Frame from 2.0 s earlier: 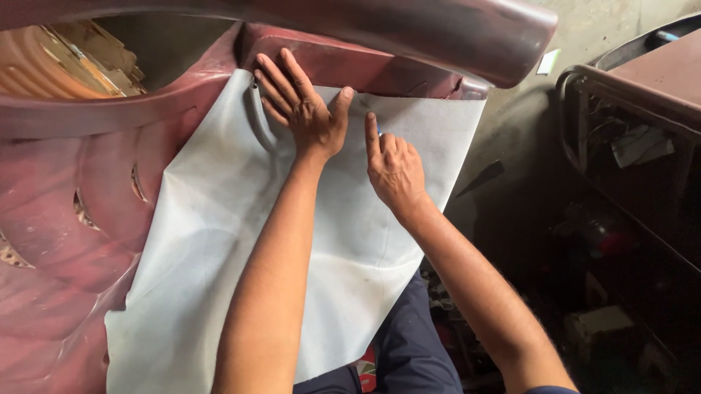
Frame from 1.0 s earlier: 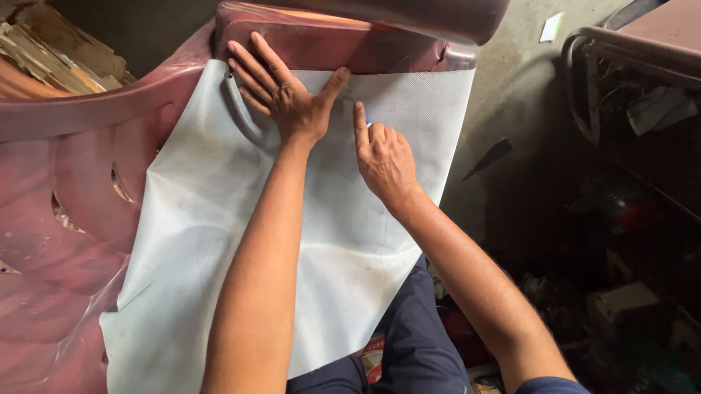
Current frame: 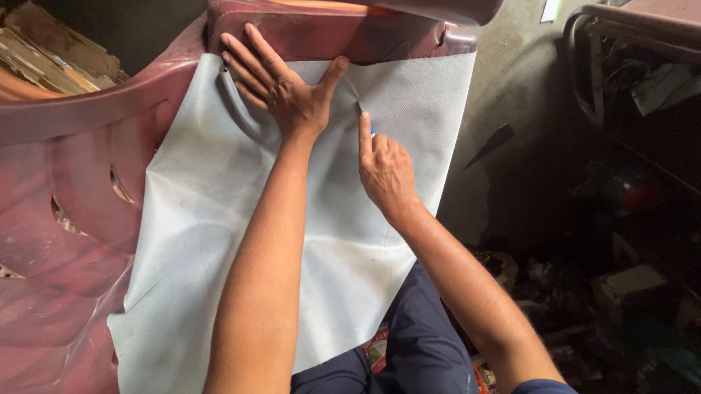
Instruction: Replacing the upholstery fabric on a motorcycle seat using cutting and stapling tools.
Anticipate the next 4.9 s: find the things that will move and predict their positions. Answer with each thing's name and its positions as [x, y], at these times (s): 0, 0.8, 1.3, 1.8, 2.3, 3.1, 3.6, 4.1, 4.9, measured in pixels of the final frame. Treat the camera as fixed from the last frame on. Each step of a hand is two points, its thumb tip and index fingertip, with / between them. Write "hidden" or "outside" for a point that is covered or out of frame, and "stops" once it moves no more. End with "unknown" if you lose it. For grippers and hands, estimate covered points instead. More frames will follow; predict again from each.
grey and black upholstery fabric sheet: [305, 213] [305, 213] [305, 213] [305, 213] [305, 213] [302, 178] [301, 181] [299, 168] [299, 168]
knife with blue band: [371, 132] [377, 150] [382, 163] [384, 178] [413, 174] [487, 105] [441, 85] [378, 105] [362, 85]
left hand: [347, 65]/[244, 30] [343, 67]/[245, 32] [343, 66]/[247, 32] [341, 66]/[245, 36] [373, 144]/[358, 90] [279, 93]/[208, 28] [142, 62]/[122, 51] [328, 89]/[344, 42] [328, 115]/[351, 40]
right hand: [376, 149]/[369, 115] [382, 167]/[376, 136] [386, 179]/[381, 150] [388, 199]/[384, 169] [420, 180]/[423, 165] [470, 107]/[476, 97] [425, 89]/[434, 80] [380, 115]/[379, 92] [384, 122]/[369, 81]

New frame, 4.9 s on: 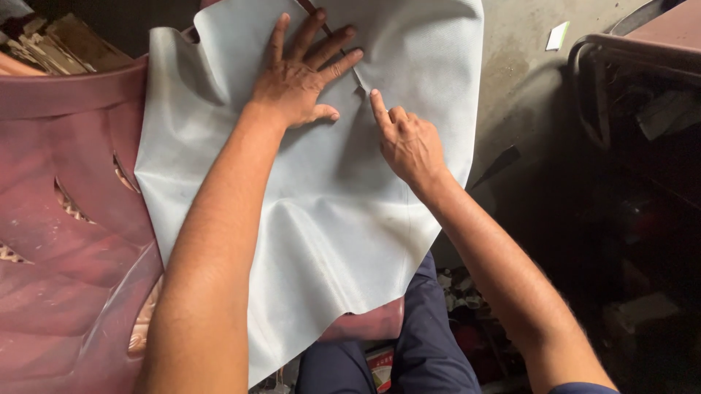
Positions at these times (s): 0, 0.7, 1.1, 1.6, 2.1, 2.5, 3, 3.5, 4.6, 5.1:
grey and black upholstery fabric sheet: [307, 175] [307, 175] [307, 175] [307, 175] [307, 175] [307, 175] [340, 172] [338, 174] [285, 139] [314, 151]
knife with blue band: [369, 95] [379, 107] [383, 119] [389, 137] [392, 158] [432, 181] [528, 126] [507, 139] [373, 146] [429, 153]
left hand: [336, 123]/[360, 54] [339, 121]/[360, 53] [340, 120]/[358, 51] [340, 119]/[357, 50] [340, 119]/[357, 51] [341, 127]/[357, 51] [369, 160]/[335, 90] [354, 152]/[299, 87] [257, 180]/[217, 153] [335, 159]/[379, 83]
right hand: [389, 131]/[376, 92] [395, 144]/[391, 107] [396, 156]/[391, 120] [401, 175]/[397, 139] [399, 195]/[401, 161] [422, 173]/[437, 156] [494, 115]/[506, 120] [501, 133]/[503, 124] [375, 159]/[378, 145] [430, 151]/[437, 141]

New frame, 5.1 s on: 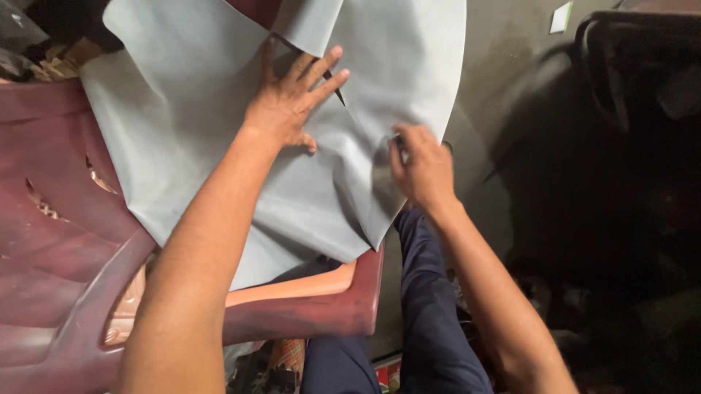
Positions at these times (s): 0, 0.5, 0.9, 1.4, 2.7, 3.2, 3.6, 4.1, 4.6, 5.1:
grey and black upholstery fabric sheet: [290, 148] [288, 143] [296, 136] [324, 136] [263, 128] [254, 121] [269, 124] [295, 140] [302, 135] [318, 123]
knife with blue band: [399, 142] [454, 118] [490, 152] [542, 202] [358, 117] [357, 109] [450, 113] [448, 103] [451, 152] [584, 101]
left hand: [309, 155]/[344, 73] [310, 159]/[345, 79] [312, 157]/[342, 82] [311, 156]/[341, 73] [309, 146]/[351, 60] [299, 143]/[347, 54] [305, 146]/[348, 58] [307, 145]/[349, 62] [309, 152]/[349, 69] [309, 148]/[347, 63]
right hand: [400, 139]/[407, 129] [445, 102]/[427, 106] [426, 142]/[421, 134] [478, 178]/[481, 176] [354, 124]/[355, 102] [356, 115]/[358, 94] [430, 105]/[431, 112] [434, 92]/[431, 99] [442, 115]/[439, 127] [541, 88]/[566, 101]

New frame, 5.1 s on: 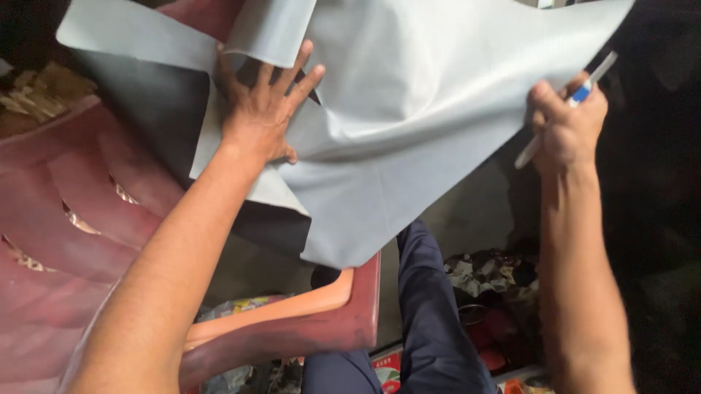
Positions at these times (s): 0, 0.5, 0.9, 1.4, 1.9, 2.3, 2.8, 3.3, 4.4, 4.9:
grey and black upholstery fabric sheet: [301, 137] [298, 133] [290, 128] [286, 132] [286, 132] [286, 132] [286, 132] [286, 132] [351, 139] [349, 154]
knife with blue band: [579, 95] [602, 129] [463, 158] [330, 114] [330, 114] [333, 124] [342, 142] [353, 159] [466, 132] [384, 172]
left hand: [295, 164]/[324, 73] [292, 161]/[318, 63] [295, 166]/[323, 65] [297, 166]/[323, 64] [291, 162]/[318, 57] [288, 160]/[313, 57] [291, 163]/[309, 62] [294, 164]/[305, 63] [344, 170]/[316, 86] [339, 175]/[377, 108]
right hand: [533, 83]/[560, 97] [548, 119]/[556, 119] [457, 163]/[458, 146] [339, 141]/[338, 120] [344, 146]/[343, 114] [343, 156]/[345, 125] [351, 170]/[354, 144] [360, 188]/[363, 163] [440, 121]/[458, 104] [390, 183]/[395, 168]

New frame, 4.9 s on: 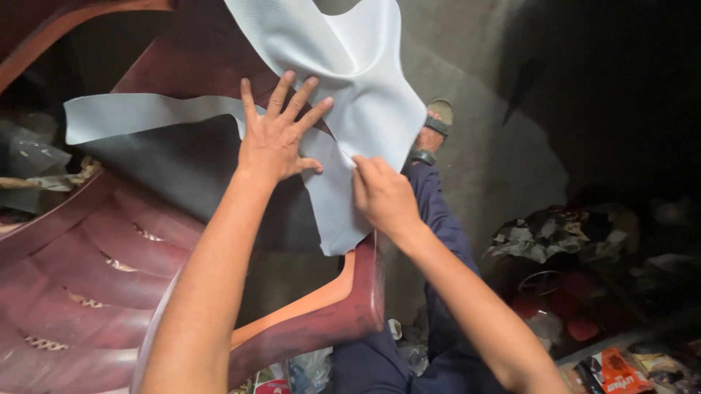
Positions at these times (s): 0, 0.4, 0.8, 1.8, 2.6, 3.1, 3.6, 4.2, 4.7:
grey and black upholstery fabric sheet: [246, 159] [246, 159] [246, 159] [246, 159] [225, 165] [208, 161] stops
knife with blue band: [350, 161] [335, 153] [335, 150] [352, 179] [424, 105] [337, 168] [350, 162] [353, 160] [380, 205]
left hand: [318, 173]/[332, 100] [313, 177]/[326, 103] [312, 177]/[326, 102] [301, 173]/[327, 101] [338, 163]/[348, 91] [329, 167]/[359, 104] [322, 171]/[360, 103] [322, 168]/[361, 99] [321, 164]/[359, 97]
right hand: [359, 170]/[361, 154] [343, 168]/[348, 171] [339, 169]/[344, 171] [355, 195]/[361, 198] [388, 113]/[410, 106] [339, 184]/[343, 167] [351, 173]/[354, 166] [358, 174]/[362, 178] [381, 219]/[387, 215]

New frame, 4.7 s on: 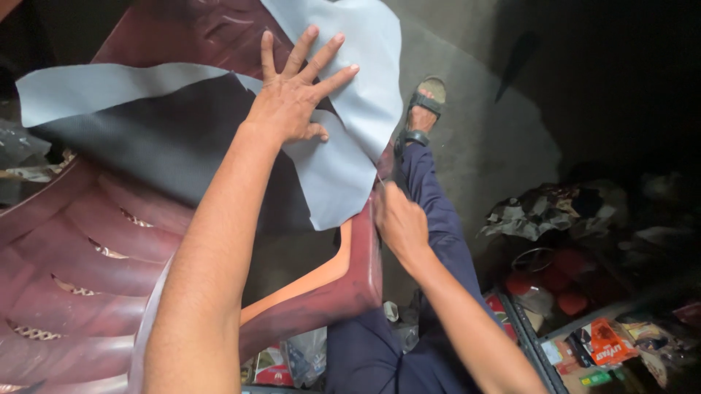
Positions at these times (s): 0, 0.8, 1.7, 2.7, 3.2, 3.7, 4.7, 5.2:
grey and black upholstery fabric sheet: [208, 137] [250, 164] hidden hidden hidden hidden hidden hidden
cut piece of grey upholstery fabric: [356, 60] outside hidden hidden hidden hidden hidden hidden
knife with blue band: [380, 182] [380, 90] outside hidden hidden hidden hidden hidden
left hand: [320, 142]/[357, 70] [319, 201]/[322, 182] unknown
right hand: [382, 196]/[388, 192] [370, 104]/[378, 93] outside outside outside outside outside outside

